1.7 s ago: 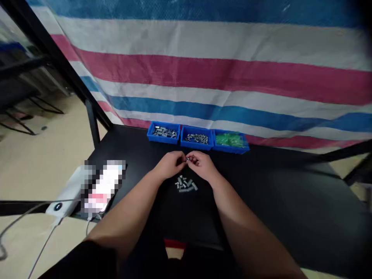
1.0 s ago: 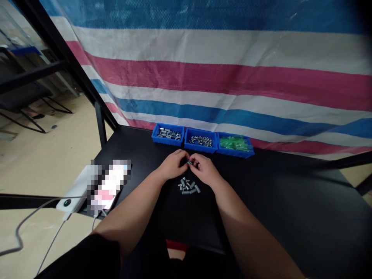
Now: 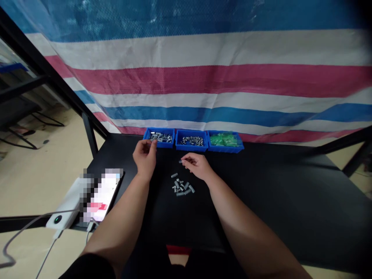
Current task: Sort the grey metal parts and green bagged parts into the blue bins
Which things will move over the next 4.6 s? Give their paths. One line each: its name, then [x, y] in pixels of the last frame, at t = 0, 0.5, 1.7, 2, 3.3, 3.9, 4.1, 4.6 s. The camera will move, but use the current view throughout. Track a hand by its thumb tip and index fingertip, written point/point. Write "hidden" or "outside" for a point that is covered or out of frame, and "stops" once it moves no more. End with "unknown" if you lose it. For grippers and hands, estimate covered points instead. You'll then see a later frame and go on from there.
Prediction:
grey metal sleeve: [174, 175] [174, 175] [176, 173] [179, 163] [181, 160] hidden hidden hidden
left hand: [156, 140]/[152, 144] [158, 140]/[157, 141] [158, 147]/[157, 145] [160, 155]/[162, 150] [181, 163]/[183, 157] [153, 141]/[152, 138] [155, 141]/[154, 142] [162, 146]/[161, 148]
right hand: [182, 161]/[181, 161] [182, 162]/[181, 161] [178, 174]/[176, 175] [182, 165]/[181, 165] [181, 159]/[183, 159] [188, 180]/[184, 178] stops

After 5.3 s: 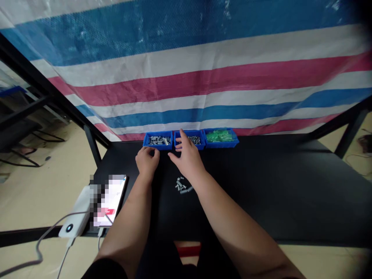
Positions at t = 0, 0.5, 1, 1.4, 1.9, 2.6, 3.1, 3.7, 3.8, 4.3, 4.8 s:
grey metal sleeve: hidden hidden hidden hidden hidden [178, 182] [163, 151] hidden hidden hidden hidden
pair of grey metal sleeves: hidden hidden hidden hidden [183, 192] [183, 192] [183, 192] [183, 194] [184, 195] [175, 150] hidden
left hand: [156, 150]/[157, 151] [158, 154]/[159, 153] [159, 156]/[160, 156] [160, 157]/[161, 156] [160, 156]/[161, 156] [161, 157]/[162, 157] [161, 157]/[162, 156] [161, 157]/[163, 157] [161, 157]/[162, 157] [161, 157]/[162, 154] [175, 180]/[184, 176]
right hand: [172, 151]/[175, 131] [200, 178]/[197, 176] [166, 148]/[166, 147] [191, 188]/[183, 183] [168, 152]/[167, 146] [180, 185]/[174, 183] [165, 154]/[165, 150] [189, 198]/[185, 196] [188, 197]/[186, 196] [174, 153]/[174, 153] [188, 168]/[187, 166]

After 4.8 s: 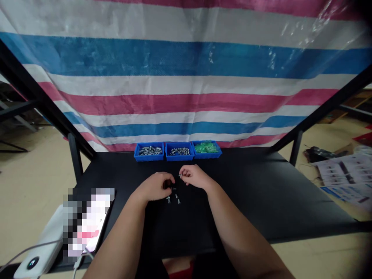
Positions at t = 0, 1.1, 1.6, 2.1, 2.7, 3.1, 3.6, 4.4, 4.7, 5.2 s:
small silver screw: [178, 201] [178, 201] [178, 201] [178, 201] [177, 186] hidden hidden hidden hidden hidden
left hand: [168, 189]/[176, 184] [165, 175]/[166, 175] [174, 169]/[171, 172] [166, 169]/[166, 169] stops
right hand: [179, 177]/[179, 175] [178, 162]/[178, 150] [172, 174]/[172, 173] [175, 180]/[175, 177] [177, 187]/[177, 187] [174, 181]/[172, 176] [175, 192]/[172, 190] [173, 187]/[169, 182] [169, 194]/[164, 194] [169, 196]/[164, 196]

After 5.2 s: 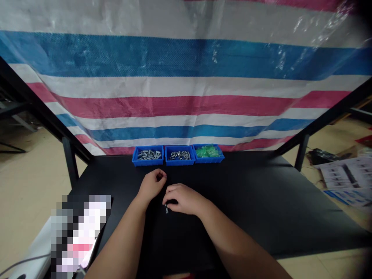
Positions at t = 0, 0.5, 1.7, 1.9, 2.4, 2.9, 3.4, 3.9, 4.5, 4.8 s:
blue bin for grey metal sleeves: [148, 156] [148, 156] [148, 156] [148, 156] [147, 173] [150, 189] [152, 190] [156, 184] [160, 182] [161, 180]
blue bin of silver screws: [180, 156] [180, 156] [180, 156] [180, 158] [188, 174] [220, 178] stops
heap of grey metal sleeves: hidden [149, 155] [150, 155] [149, 155] [149, 172] [151, 187] [153, 188] [156, 183] [161, 183] [165, 184]
left hand: [165, 178]/[166, 177] [164, 178]/[166, 177] [155, 167]/[148, 156] [153, 165]/[150, 160] [146, 175]/[136, 171] [148, 191]/[134, 181] [152, 196]/[136, 179] [158, 196]/[138, 177] [168, 199]/[151, 179] [169, 198]/[152, 177]
right hand: [168, 206]/[163, 207] [181, 170]/[179, 160] [181, 171]/[182, 160] [181, 170]/[182, 164] [188, 187]/[193, 182] [216, 191]/[224, 183] [154, 211]/[172, 178] [155, 199]/[170, 172] [161, 196]/[176, 171] [159, 196]/[174, 172]

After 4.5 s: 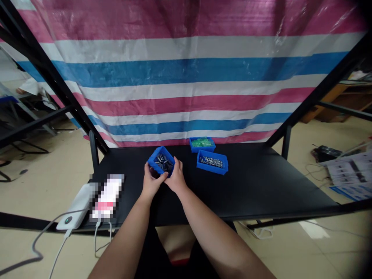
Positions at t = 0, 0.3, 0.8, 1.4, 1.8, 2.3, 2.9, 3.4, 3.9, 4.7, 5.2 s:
blue bin for grey metal sleeves: [162, 162] [163, 161] [163, 160] [167, 161] [162, 159] [163, 160] [159, 158] [150, 157] [148, 160] [134, 160] [135, 161]
heap of grey metal sleeves: [163, 164] [165, 165] [168, 167] hidden hidden hidden [165, 175] [166, 173] [168, 175] [177, 175] [180, 176]
left hand: [168, 172]/[155, 161] [168, 173]/[156, 159] [169, 174]/[156, 159] [167, 174]/[160, 159] [165, 171]/[154, 158] [164, 172]/[154, 159] [161, 169]/[150, 158] [155, 166]/[142, 159] [151, 164]/[138, 161] [138, 163]/[119, 164] [152, 173]/[146, 164]
right hand: [163, 175]/[174, 156] [161, 174]/[173, 157] [164, 174]/[174, 157] [164, 174]/[172, 159] [162, 176]/[170, 162] [161, 177]/[163, 165] [159, 178]/[163, 169] [161, 176]/[162, 171] [166, 175]/[165, 173] [181, 174]/[180, 170] [221, 171]/[226, 165]

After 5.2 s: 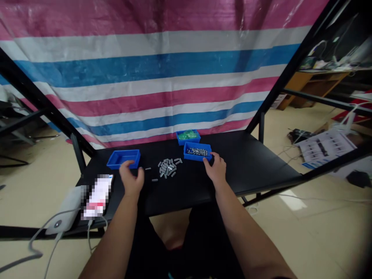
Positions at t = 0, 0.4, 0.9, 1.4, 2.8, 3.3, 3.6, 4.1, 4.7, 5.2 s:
blue bin of silver screws: [198, 152] [197, 154] [195, 154] [193, 154] [195, 154] [195, 154] [193, 154] [181, 159] [173, 160] [171, 161]
left hand: [141, 168]/[134, 160] [168, 182]/[161, 161] [176, 176]/[173, 155] [178, 174]/[178, 160] [172, 171]/[163, 158] [170, 170]/[161, 157] [176, 175]/[169, 159] [177, 177]/[166, 157] [175, 176]/[163, 157] [175, 176]/[162, 158]
right hand: [205, 159]/[210, 153] [203, 159]/[205, 161] [201, 160]/[203, 162] [197, 162]/[206, 150] [197, 163]/[210, 149] [197, 163]/[211, 149] [196, 165]/[209, 148] [183, 171]/[193, 152] [175, 174]/[179, 156] [176, 177]/[175, 163]

